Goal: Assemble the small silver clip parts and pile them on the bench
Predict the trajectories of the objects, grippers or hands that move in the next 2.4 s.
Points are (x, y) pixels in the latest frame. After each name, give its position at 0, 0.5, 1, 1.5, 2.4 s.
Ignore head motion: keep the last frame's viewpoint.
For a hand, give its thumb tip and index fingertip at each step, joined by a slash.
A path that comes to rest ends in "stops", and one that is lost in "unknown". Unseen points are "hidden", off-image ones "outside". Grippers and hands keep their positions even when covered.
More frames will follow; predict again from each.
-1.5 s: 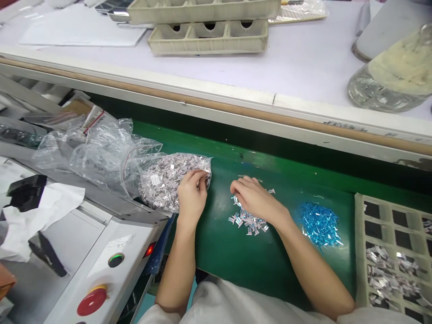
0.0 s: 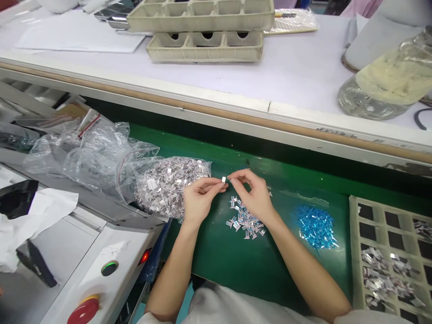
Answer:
small silver clip part: (223, 180) (227, 184) (232, 187) hidden hidden
left hand: (226, 184)/(221, 182) (227, 187)/(226, 185) (214, 180)/(214, 177) (206, 178)/(207, 172) (213, 179)/(212, 180)
right hand: (234, 179)/(231, 179) (232, 182)/(228, 185) (236, 187)/(232, 185) (241, 182)/(237, 180) (249, 171)/(245, 173)

